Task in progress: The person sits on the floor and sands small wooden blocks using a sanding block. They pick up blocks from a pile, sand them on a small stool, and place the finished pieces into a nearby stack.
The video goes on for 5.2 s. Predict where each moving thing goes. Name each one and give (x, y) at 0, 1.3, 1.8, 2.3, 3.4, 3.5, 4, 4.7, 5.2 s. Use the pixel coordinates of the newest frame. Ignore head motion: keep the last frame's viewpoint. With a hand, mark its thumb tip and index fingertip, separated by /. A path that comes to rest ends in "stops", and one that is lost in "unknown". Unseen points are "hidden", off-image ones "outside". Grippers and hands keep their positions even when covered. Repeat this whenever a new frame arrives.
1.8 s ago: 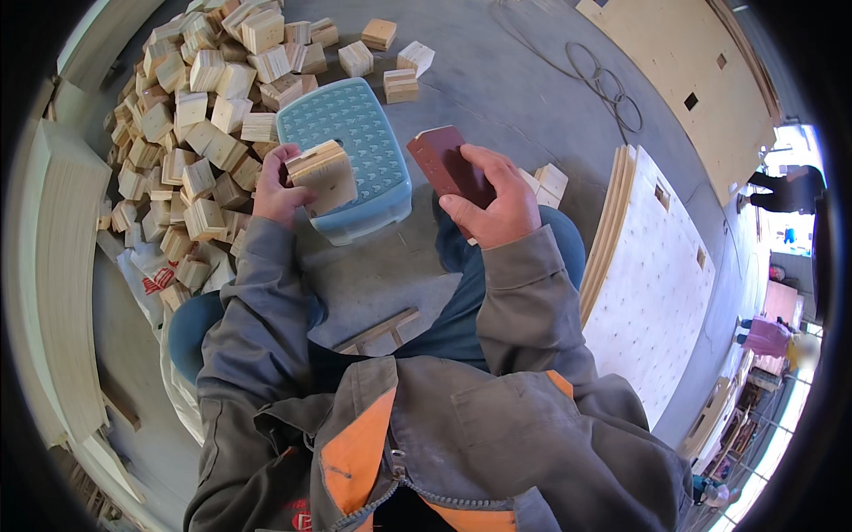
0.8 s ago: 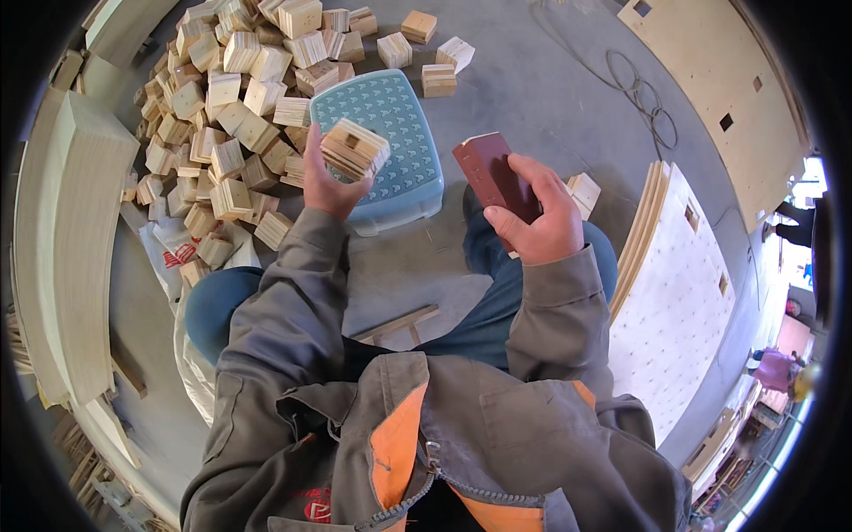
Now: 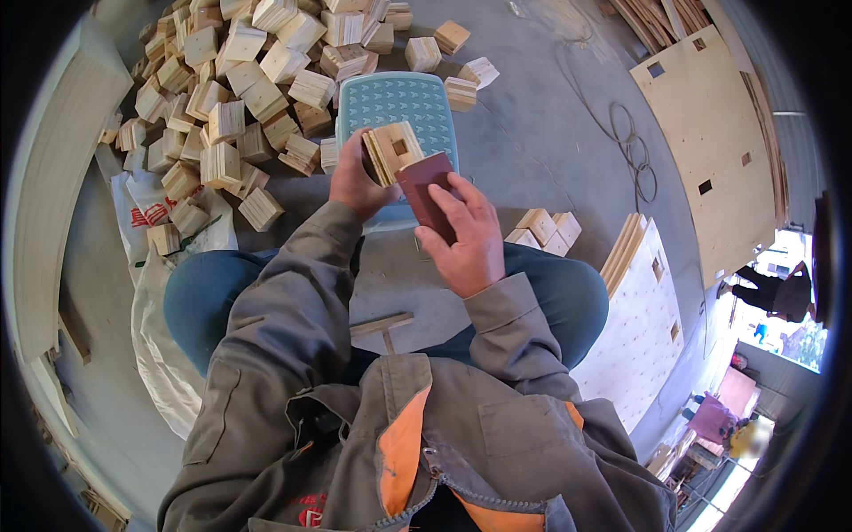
reddish-brown sanding block: (431, 197) (408, 159) (415, 170) (419, 137) (425, 114) (433, 128) (487, 227) (463, 210) (418, 143)
notched plywood block: (391, 153) (394, 160) (399, 159) (400, 163) (410, 159) (409, 159) (411, 156) (385, 151) (388, 153)
left hand: (409, 184)/(376, 131) (414, 191)/(379, 135) (412, 189)/(378, 135) (409, 191)/(381, 138) (409, 189)/(382, 134) (408, 191)/(383, 135) (413, 188)/(385, 131) (386, 176)/(370, 115) (388, 179)/(373, 124)
right hand: (422, 234)/(432, 190) (403, 188)/(405, 151) (405, 198)/(408, 160) (409, 163)/(417, 127) (425, 114)/(428, 95) (433, 129)/(437, 109) (485, 233)/(494, 205) (458, 221)/(476, 192) (411, 158)/(422, 126)

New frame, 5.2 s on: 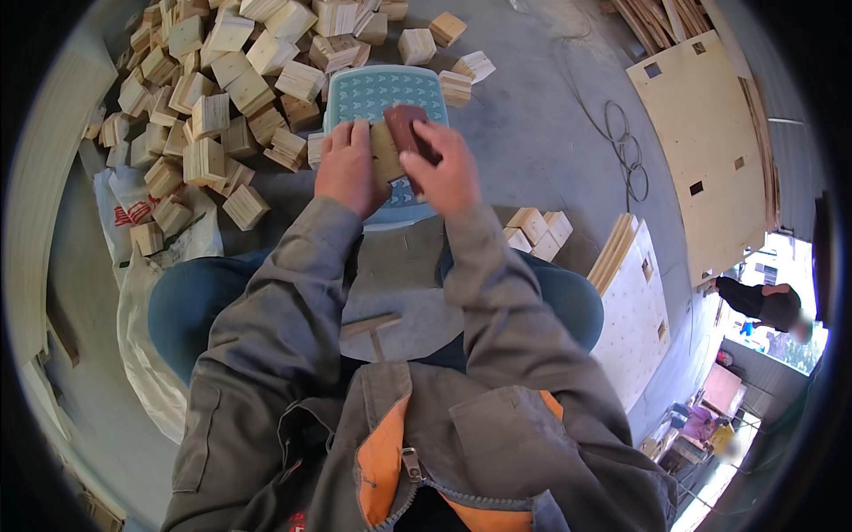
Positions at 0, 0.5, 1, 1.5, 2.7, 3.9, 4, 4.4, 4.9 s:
reddish-brown sanding block: (411, 142) (418, 163) (410, 135) (422, 164) (435, 199) (557, 188) (560, 191) (559, 194) (558, 201)
notched plywood block: (379, 152) (382, 150) (384, 152) (383, 149) (385, 146) (386, 149) (390, 134) (376, 153) (368, 162)
left hand: (379, 179)/(364, 120) (377, 178)/(366, 122) (379, 178)/(367, 121) (377, 172)/(369, 121) (380, 169)/(374, 120) (383, 178)/(381, 117) (383, 164)/(392, 105) (369, 189)/(380, 147) (367, 201)/(344, 142)
right hand: (404, 157)/(417, 123) (418, 164)/(421, 142) (410, 134)/(411, 116) (426, 163)/(426, 144) (438, 197)/(440, 175) (567, 197)/(571, 167) (569, 200)/(574, 170) (569, 202)/(574, 170) (566, 208)/(576, 175)

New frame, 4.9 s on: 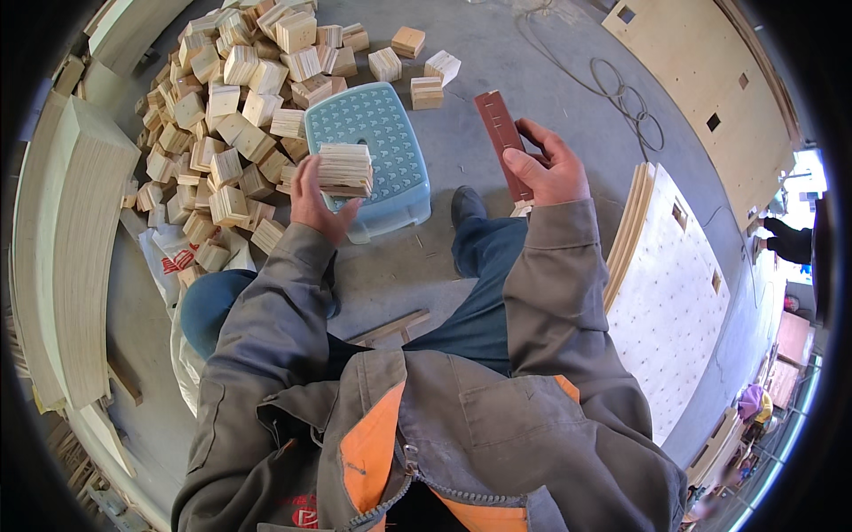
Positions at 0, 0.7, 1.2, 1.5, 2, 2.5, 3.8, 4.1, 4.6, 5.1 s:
reddish-brown sanding block: (506, 149) (443, 157) (368, 153) (363, 164) (372, 170) stops
notched plywood block: (343, 170) (338, 163) (257, 153) (272, 172) (321, 180) (376, 187) (567, 190) (567, 190) (567, 189) (574, 197)
left hand: (353, 203)/(318, 159) (359, 184)/(316, 152) (251, 174)/(219, 147) (264, 193)/(240, 163) (300, 202)/(293, 146) (342, 221)/(332, 141) (335, 225)/(328, 191) (343, 227)/(339, 191) (346, 224)/(344, 189) (353, 213)/(353, 174)
right hand: (507, 151)/(519, 120) (436, 179)/(451, 140) (365, 184)/(376, 146) (358, 195)/(368, 154) (364, 176)/(370, 135) (394, 209)/(388, 132) (545, 182)/(568, 183) (550, 181)/(566, 180) (563, 189)/(565, 178) (573, 198)/(583, 187)

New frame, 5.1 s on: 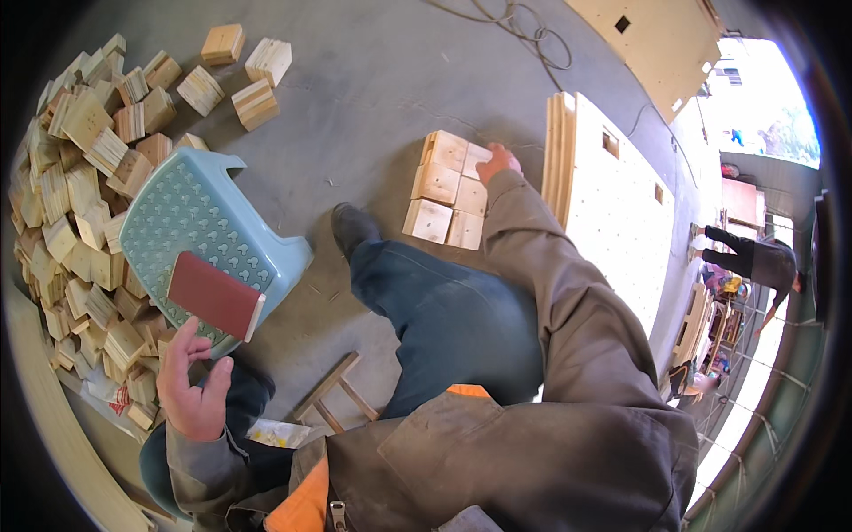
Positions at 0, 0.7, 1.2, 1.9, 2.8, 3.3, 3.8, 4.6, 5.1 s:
left hand: (220, 366)/(193, 320) (226, 358)/(213, 330) (230, 360)/(210, 336) (222, 389)/(192, 361) (229, 384)/(201, 356) (233, 385)/(202, 356) (236, 375)/(207, 350) (247, 393)/(216, 365) (208, 375)/(193, 324)
right hand: (478, 164)/(487, 144) (554, 300)/(569, 287) (572, 460)/(612, 445) unknown

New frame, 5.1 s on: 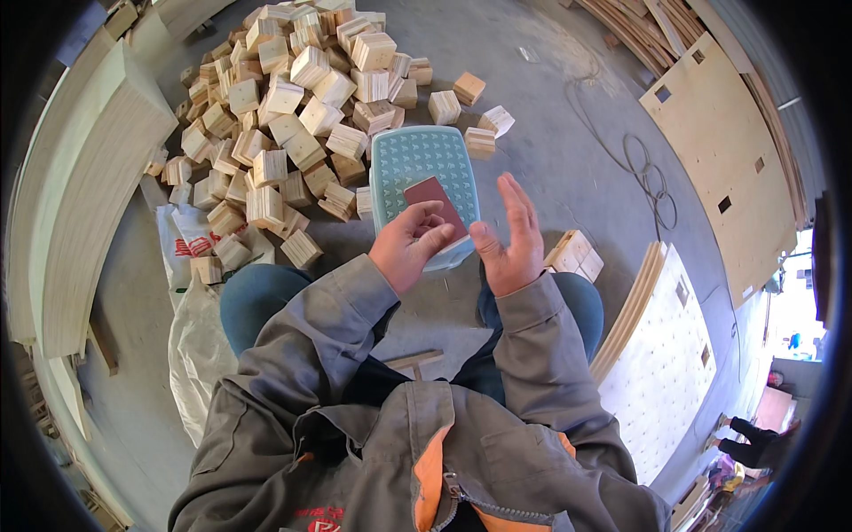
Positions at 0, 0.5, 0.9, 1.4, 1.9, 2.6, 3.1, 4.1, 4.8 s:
reddish-brown sanding block: (435, 211) (435, 212) (435, 213) (438, 212) (435, 211) (440, 209) (446, 212) (457, 208) (504, 220)
layered plywood block: (301, 249) (301, 249) (301, 249) (301, 249) (301, 249) (301, 249) (305, 250) (280, 228) (411, 201)
left hand: (448, 230)/(442, 207) (391, 170)/(449, 171) (379, 185)/(382, 171) (361, 181)/(363, 165) (393, 197)/(388, 171) (265, 228)/(249, 213) (313, 273)/(292, 239) (275, 240)/(250, 222) (402, 227)/(395, 167)
right hand: (470, 228)/(504, 182) (463, 204)/(483, 172) (454, 228)/(479, 191) (442, 242)/(465, 196) (433, 240)/(456, 196) (427, 230)/(450, 198) (435, 233)/(454, 200) (440, 221)/(467, 186) (493, 233)/(525, 205)

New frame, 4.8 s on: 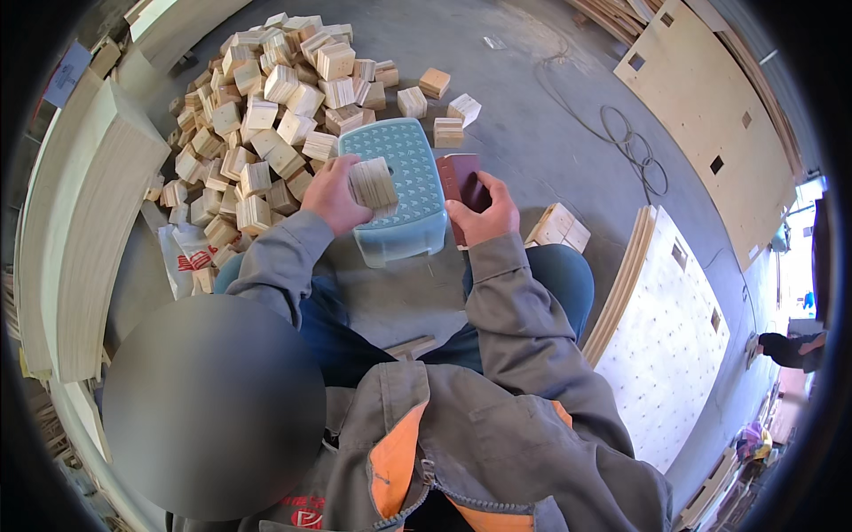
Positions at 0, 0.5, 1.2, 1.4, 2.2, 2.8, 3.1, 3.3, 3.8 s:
reddish-brown sanding block: (463, 193) (447, 198) (418, 198) (412, 194) (421, 199) (431, 222) (408, 164) (412, 163) (427, 202)
layered plywood block: (371, 186) (389, 186) (391, 186) (400, 195) (408, 201) stops
left hand: (367, 211)/(354, 158) (390, 216)/(360, 156) (406, 216)/(372, 170) (410, 220)/(381, 177) (415, 226)/(384, 183) stops
right hand: (449, 204)/(479, 175) (433, 210)/(460, 181) (411, 225)/(422, 185) (406, 222)/(411, 183) (414, 225)/(411, 189) (422, 246)/(421, 210) (404, 190)/(404, 159) (405, 190)/(405, 158) (417, 226)/(415, 192)

